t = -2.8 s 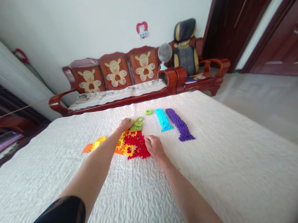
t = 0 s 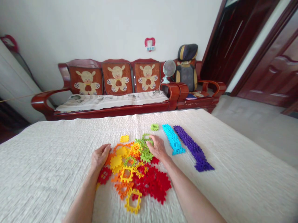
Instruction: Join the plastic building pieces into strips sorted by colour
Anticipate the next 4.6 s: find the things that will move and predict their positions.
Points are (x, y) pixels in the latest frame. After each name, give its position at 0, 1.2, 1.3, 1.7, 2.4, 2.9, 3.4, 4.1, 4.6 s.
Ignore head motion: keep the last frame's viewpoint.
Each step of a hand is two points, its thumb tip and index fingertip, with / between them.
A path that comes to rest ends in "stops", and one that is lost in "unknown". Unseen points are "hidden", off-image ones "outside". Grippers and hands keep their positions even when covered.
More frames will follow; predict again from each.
green open square piece: (147, 137) (147, 137) (147, 137) (147, 137) (147, 137) (147, 137) (147, 137) (140, 142) (152, 135)
left hand: (110, 146)/(111, 146) (110, 146)/(112, 146) (110, 146)/(112, 146) (110, 146)/(112, 146) (107, 143)/(110, 143) (105, 142)/(107, 142) stops
right hand: (148, 142)/(148, 137) (151, 127)/(150, 124) (150, 127)/(150, 125) (146, 136)/(144, 131) (135, 144)/(134, 140) (143, 144)/(142, 138) (139, 149)/(134, 147) (140, 142)/(140, 142) (154, 138)/(154, 138)

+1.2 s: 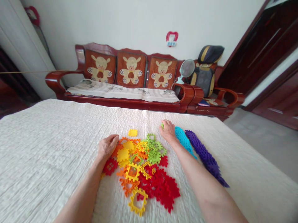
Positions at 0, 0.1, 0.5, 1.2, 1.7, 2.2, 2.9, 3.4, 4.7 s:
green open square piece: (151, 137) (151, 137) (151, 137) (151, 137) (151, 137) (151, 137) (147, 139) (161, 135) (163, 142)
left hand: (118, 137)/(119, 138) (118, 137)/(119, 138) (117, 137)/(119, 137) (116, 134)/(118, 134) stops
right hand: (161, 126)/(161, 123) (160, 126)/(160, 124) (156, 134)/(154, 129) (144, 141)/(143, 136) (152, 142)/(151, 136) (147, 147)/(142, 143) (148, 139)/(148, 139) (164, 138)/(164, 138) (166, 146)/(161, 137)

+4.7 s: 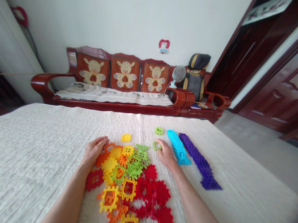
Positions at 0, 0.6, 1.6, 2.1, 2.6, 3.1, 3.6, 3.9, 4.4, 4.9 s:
green open square piece: (157, 146) (158, 145) (160, 137) (159, 133) stops
right hand: (161, 150)/(155, 140) (156, 147)/(158, 140) (158, 140)/(161, 132) (156, 134)/(160, 128) (159, 138)/(159, 129) (159, 140)/(156, 132) (160, 137)/(157, 129) (157, 139)/(153, 131) (147, 159)/(145, 154) (151, 154)/(149, 145)

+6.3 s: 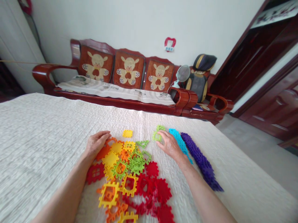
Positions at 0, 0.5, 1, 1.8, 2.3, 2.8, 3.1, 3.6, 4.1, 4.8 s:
green lattice square piece: hidden hidden hidden hidden (131, 147) (135, 144) (161, 134) stops
right hand: (158, 141)/(156, 134) (162, 136)/(158, 129) (161, 136)/(156, 133) (127, 168)/(124, 159) (129, 150)/(132, 142) (132, 147)/(136, 138) (157, 137)/(163, 129) (159, 136)/(166, 130) (159, 137)/(163, 130) (148, 172)/(139, 160)

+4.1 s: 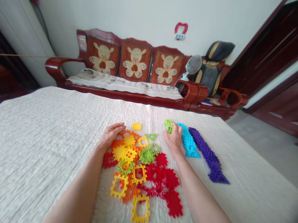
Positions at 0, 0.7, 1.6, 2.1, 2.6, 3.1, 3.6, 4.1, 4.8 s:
green round-holed square piece: (154, 149) (154, 149) (152, 152) (167, 146) (166, 147) (166, 143) (170, 129) (170, 128) (172, 130)
right hand: (167, 130)/(171, 124) (157, 162)/(150, 151) (154, 156)/(149, 151) (169, 145)/(168, 138) (166, 150)/(167, 141) (167, 145)/(169, 136) (168, 132)/(174, 125) (168, 132)/(175, 125) (171, 137)/(174, 128)

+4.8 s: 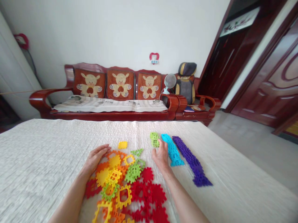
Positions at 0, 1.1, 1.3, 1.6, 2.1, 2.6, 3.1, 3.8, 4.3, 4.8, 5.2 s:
pile of mixed-colour plastic building pieces: (124, 187) (124, 187) (122, 191) (122, 190) (122, 181) (124, 171) (125, 167) (127, 169) (121, 172) stops
green square frame piece: (110, 191) (110, 191) (110, 191) (110, 191) (110, 191) (110, 191) (110, 191) (110, 191) (110, 191) (110, 191) (118, 159)
left hand: (108, 148)/(108, 146) (92, 191)/(91, 183) (95, 194)/(96, 181) outside/(102, 192) (111, 204)/(110, 179) (117, 184)/(117, 167) (119, 177)/(117, 162) (120, 180)/(121, 168) (109, 156)/(112, 153) (107, 154)/(112, 151) (107, 153)/(112, 152)
right hand: (155, 149)/(157, 140) (156, 181)/(154, 170) (149, 211)/(150, 177) outside/(139, 190) (131, 208)/(137, 176) (133, 190)/(138, 166) (134, 186)/(141, 163) (136, 190)/(139, 167) (136, 189)/(136, 169) (130, 174)/(127, 165) (116, 164)/(120, 157)

